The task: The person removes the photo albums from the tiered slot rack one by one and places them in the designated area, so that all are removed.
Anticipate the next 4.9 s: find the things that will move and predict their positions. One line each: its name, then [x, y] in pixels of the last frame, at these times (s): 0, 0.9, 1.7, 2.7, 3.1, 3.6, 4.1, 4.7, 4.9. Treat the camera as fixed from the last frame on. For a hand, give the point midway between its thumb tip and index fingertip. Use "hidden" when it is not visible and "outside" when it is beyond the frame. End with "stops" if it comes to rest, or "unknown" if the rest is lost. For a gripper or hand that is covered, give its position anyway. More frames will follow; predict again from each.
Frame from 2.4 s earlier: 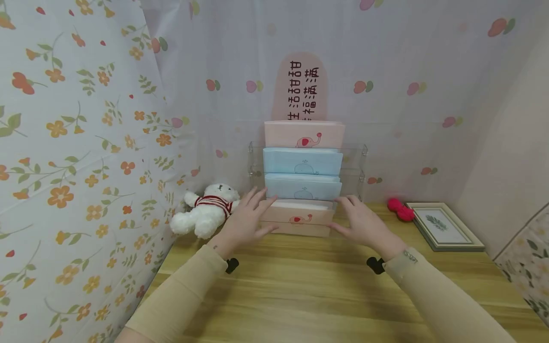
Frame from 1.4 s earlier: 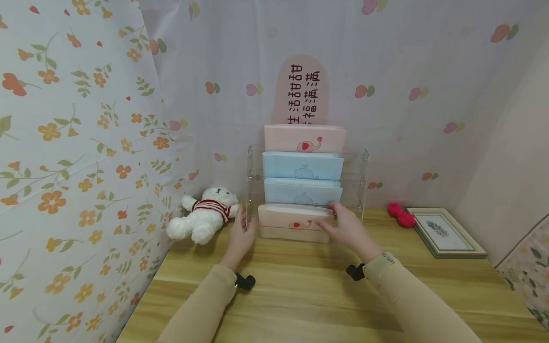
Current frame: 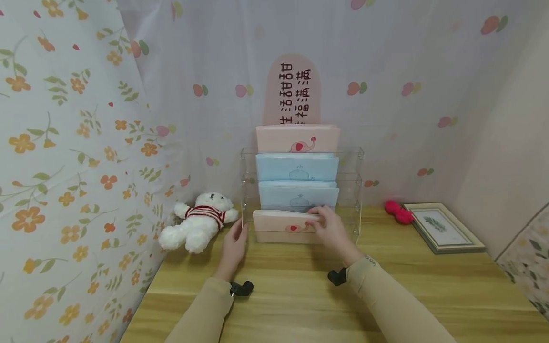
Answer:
pink elephant photo album: [289, 228] [296, 220] [300, 259] [299, 270] stops
right hand: [310, 219] [321, 208] [317, 238] [315, 249] [315, 250] [320, 223] [335, 190] [319, 187] [318, 189]

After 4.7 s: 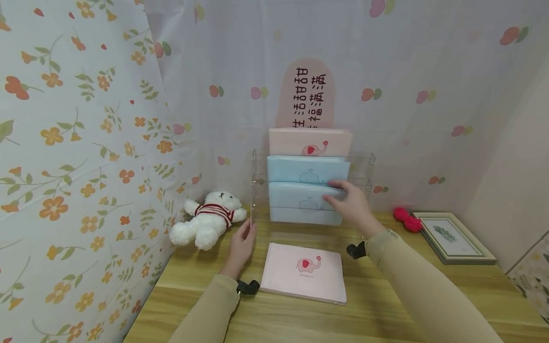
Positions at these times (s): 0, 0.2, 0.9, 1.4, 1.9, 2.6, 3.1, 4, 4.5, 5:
blue whale photo album: [307, 203] [307, 203] [306, 204] [317, 193] [352, 201] [379, 244] [388, 265] [395, 271] [392, 275] [389, 278]
right hand: [329, 191] [327, 192] [327, 194] [344, 185] [386, 197] [411, 237] [415, 250] [415, 252] [406, 255] [402, 261]

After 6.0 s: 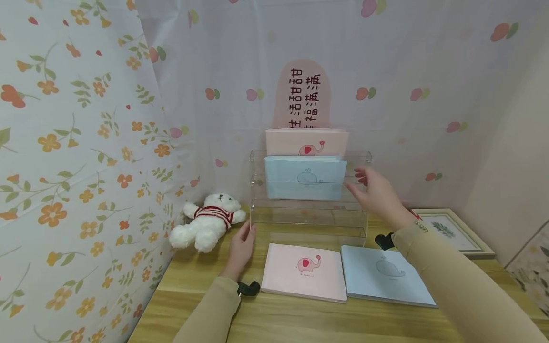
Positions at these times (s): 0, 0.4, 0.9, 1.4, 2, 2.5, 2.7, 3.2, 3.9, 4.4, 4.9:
blue whale photo album: [305, 178] [305, 178] [305, 177] [304, 177] [302, 170] [300, 168] [297, 188] [300, 233] [303, 296] [302, 315] [303, 322]
right hand: [354, 179] [339, 163] [331, 162] [325, 163] [328, 158] [333, 157] [331, 174] [332, 220] [328, 274] [326, 293] [325, 303]

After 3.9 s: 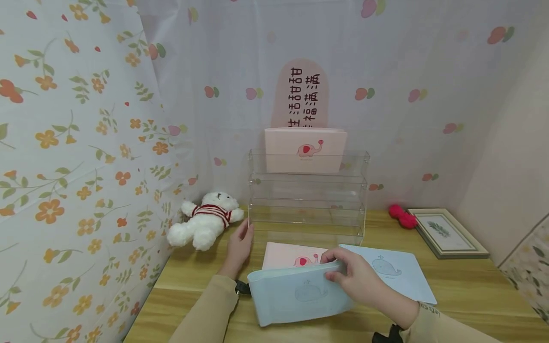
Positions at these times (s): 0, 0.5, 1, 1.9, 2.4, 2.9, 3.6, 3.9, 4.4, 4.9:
blue whale photo album: [300, 294] [299, 313] [300, 321] stops
right hand: [326, 273] [324, 291] [322, 302] [321, 307] [319, 292] [323, 194] [339, 134] [337, 131] [331, 136] [333, 138]

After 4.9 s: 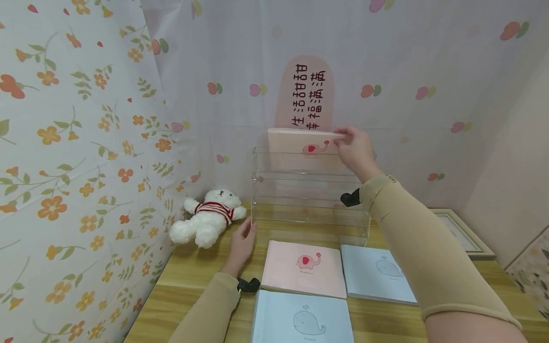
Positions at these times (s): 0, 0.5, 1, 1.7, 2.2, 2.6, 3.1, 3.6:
pink elephant photo album: [309, 148] [314, 134] [319, 172] [339, 239] [359, 275] [380, 298] [405, 321] [406, 326]
right hand: [338, 136] [352, 123] [360, 150] [379, 220] [392, 252] [409, 269] [425, 289] [424, 302]

